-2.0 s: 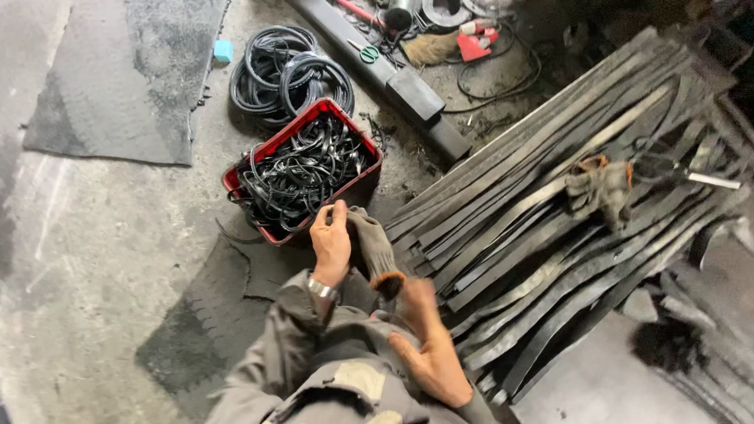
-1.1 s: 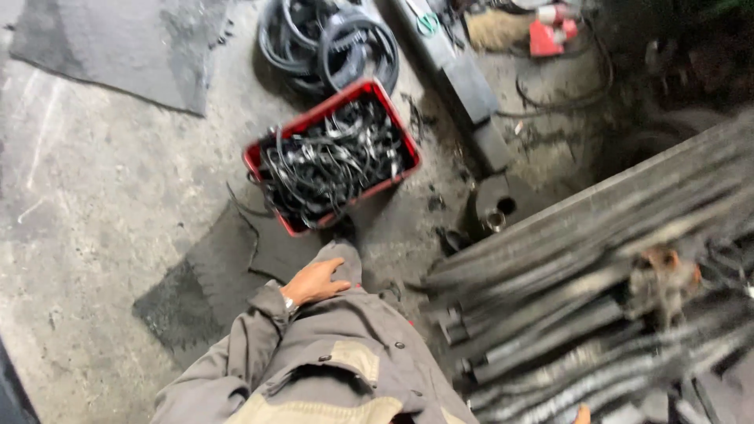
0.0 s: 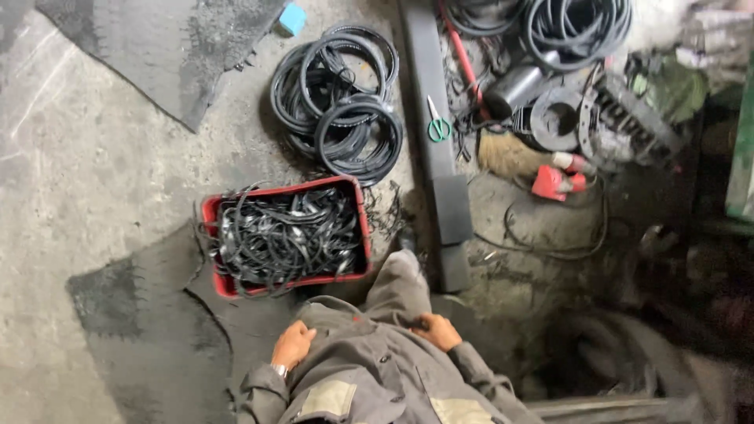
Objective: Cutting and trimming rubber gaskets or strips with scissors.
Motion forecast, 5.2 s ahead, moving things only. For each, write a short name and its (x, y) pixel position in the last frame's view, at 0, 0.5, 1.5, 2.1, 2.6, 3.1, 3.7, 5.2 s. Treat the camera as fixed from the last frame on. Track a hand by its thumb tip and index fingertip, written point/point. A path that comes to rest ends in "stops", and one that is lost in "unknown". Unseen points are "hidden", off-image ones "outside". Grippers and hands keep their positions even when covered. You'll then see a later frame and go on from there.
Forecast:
green-handled scissors: (436, 122) (436, 122) (436, 122) (436, 122) (440, 113) hidden hidden (364, 101)
black rubber gasket ring with wide flap: (359, 141) (359, 141) (359, 141) (359, 141) (359, 141) (362, 131) (359, 127) (294, 150)
left hand: (315, 324)/(305, 331) (367, 295)/(362, 302) (422, 270)/(418, 276) (364, 130)/(362, 135) (326, 132)/(310, 132) (325, 130)/(316, 128) (330, 117)/(326, 120) (308, 120)/(293, 118)
right hand: (410, 327)/(416, 316) (476, 296)/(473, 292) (455, 123)/(461, 124) (438, 125)/(443, 120) (425, 120)/(425, 119) (372, 86)/(370, 83) (396, 95)/(393, 90) (374, 96)/(359, 95)

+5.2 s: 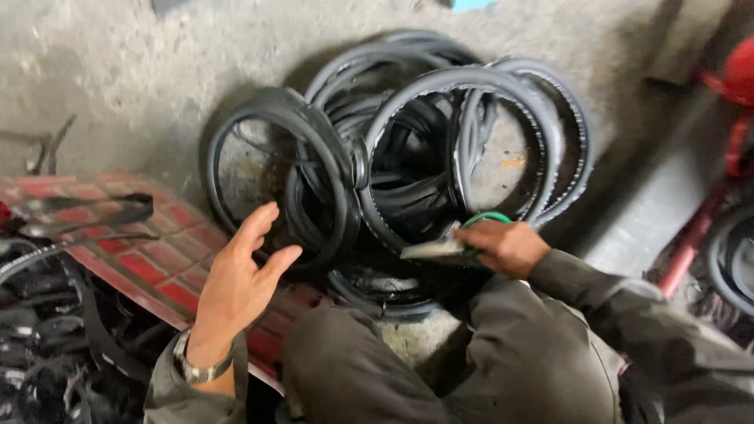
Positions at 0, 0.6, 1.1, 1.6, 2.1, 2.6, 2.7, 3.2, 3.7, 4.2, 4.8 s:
green-handled scissors: (459, 239) (461, 254) (668, 151) (444, 395) (600, 360) (621, 381) (613, 362) (615, 357) (592, 340) (574, 332) (568, 331)
black rubber gasket ring with ragged edge: hidden hidden (495, 84) (338, 315) (343, 323) (430, 234) (423, 228) (428, 228) (425, 224) (416, 223) (415, 219)
left hand: (293, 247)/(269, 202) (302, 305)/(259, 265) outside/(295, 372) (306, 275)/(370, 195) (264, 312)/(341, 246) (341, 204)/(407, 168) (337, 197)/(402, 162) (344, 198)/(412, 169) (351, 201)/(420, 166) (356, 199)/(421, 163) (364, 199)/(429, 163)
right hand: (486, 258)/(462, 230) (518, 201)/(502, 192) (606, 103)/(619, 33) (389, 282)/(368, 218) (549, 303)/(590, 236) (588, 334)/(602, 283) (582, 323)/(596, 277) (584, 326)/(601, 279) (568, 319)/(585, 275) stops

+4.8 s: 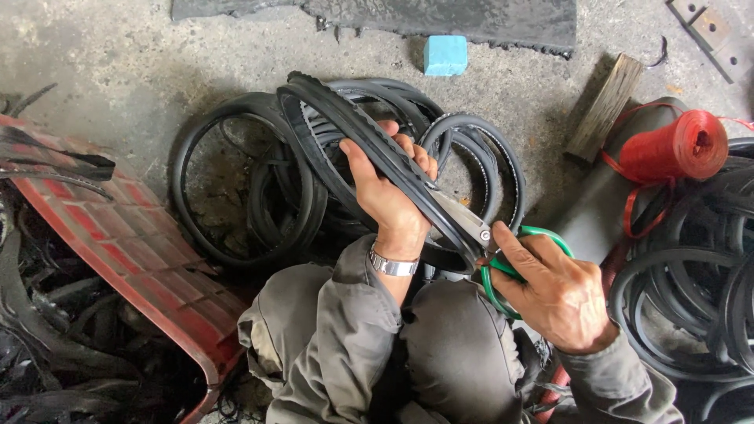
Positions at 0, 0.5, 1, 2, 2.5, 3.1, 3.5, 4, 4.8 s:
green-handled scissors: (484, 237) (483, 235) (487, 232) (505, 239) (500, 247) (499, 240) (498, 236) (496, 234) (503, 253)
black rubber gasket ring with ragged edge: (377, 173) (377, 174) (385, 172) (410, 172) (388, 187) (398, 185) (397, 181) (395, 179) (389, 196)
left hand: (339, 146)/(394, 128) (345, 150)/(400, 132) (355, 154)/(411, 140) (352, 135)/(410, 120) (312, 163)/(380, 140) (345, 162)/(408, 147) (355, 162)/(416, 152) (366, 167)/(423, 160) (310, 173)/(377, 152)
right hand: (487, 273)/(500, 227) (488, 270)/(498, 225) (487, 263)/(500, 216) (509, 267)/(519, 221) (503, 278)/(516, 231) (501, 272)/(513, 224) (507, 271)/(513, 220) (503, 268)/(511, 219) (504, 280)/(520, 237)

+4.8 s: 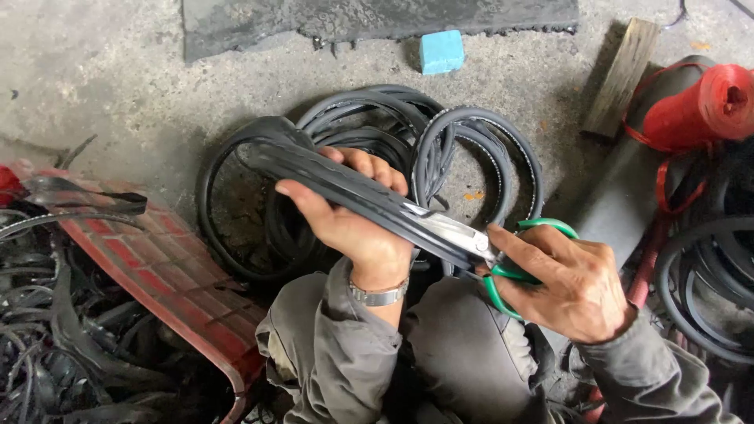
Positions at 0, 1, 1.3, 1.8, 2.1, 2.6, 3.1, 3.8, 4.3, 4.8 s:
green-handled scissors: (482, 246) (491, 245) (490, 241) (489, 239) (494, 246) (497, 252) (490, 249) (489, 246) stops
black rubber gasket ring with ragged edge: (359, 203) (382, 198) (383, 197) (385, 194) (396, 195) (386, 200) (384, 199) (381, 198) (380, 192) (392, 198)
left hand: (280, 190)/(343, 162) (328, 186)/(387, 164) (336, 186)/(393, 166) (345, 184)/(399, 168) (312, 158)/(374, 139) (304, 176)/(363, 159) (323, 185)/(378, 163) (335, 188)/(390, 168) (347, 186)/(398, 170) (309, 162)/(365, 141)
right hand: (488, 273)/(495, 228) (498, 277)/(502, 228) (503, 276)/(502, 225) (502, 273)/(503, 223) (506, 270)/(506, 226) (503, 281)/(509, 237) (499, 278)/(502, 231) (495, 278)/(502, 229) (492, 274)/(497, 222) (501, 265)/(505, 221)

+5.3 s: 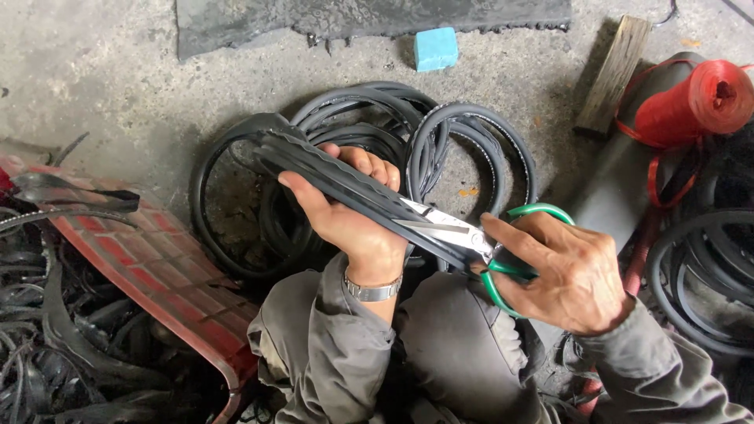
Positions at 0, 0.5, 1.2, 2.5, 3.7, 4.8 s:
green-handled scissors: (477, 241) (485, 246) (490, 245) (485, 232) (500, 244) (479, 250)
black rubber gasket ring with ragged edge: (365, 200) (372, 199) (376, 198) (375, 191) (384, 200) (368, 200)
left hand: (280, 180)/(337, 152) (301, 185)/(357, 157) (324, 186)/(377, 161) (345, 181)/(399, 160) (286, 162)/(354, 140) (291, 174)/(354, 155)
right hand: (481, 270)/(486, 220) (488, 276)/(494, 225) (493, 276)/(503, 226) (485, 267)/(496, 212) (494, 282)/(505, 219) (493, 285)/(494, 236)

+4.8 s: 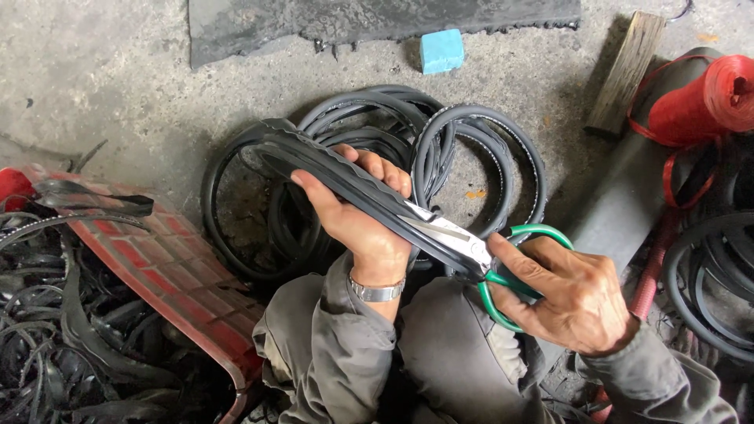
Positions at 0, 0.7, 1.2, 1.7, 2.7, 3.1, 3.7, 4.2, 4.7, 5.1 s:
green-handled scissors: (479, 252) (472, 246) (477, 241) (473, 237) (489, 236) (474, 255) (505, 262) (601, 247) (584, 235) (555, 229)
black rubber gasket ring with ragged edge: (368, 203) (367, 200) (366, 195) (369, 194) (386, 192) (346, 214) (361, 212) (372, 213) stops
left hand: (291, 178)/(353, 158) (301, 177)/(361, 159) (316, 182)/(378, 162) (320, 179)/(378, 162) (319, 163)/(379, 145) (247, 201)/(316, 162) (240, 184)/(302, 154) (252, 168)/(316, 162) (253, 172)/(317, 154) (255, 171)/(322, 156)
right hand: (494, 288)/(494, 238) (491, 290)/(487, 232) (492, 278)/(490, 224) (491, 276)/(487, 221) (505, 276)/(504, 223) (491, 293)/(490, 237) (524, 287)/(525, 244) (634, 262)/(588, 248) (614, 248)/(567, 235) (588, 244)/(529, 232)

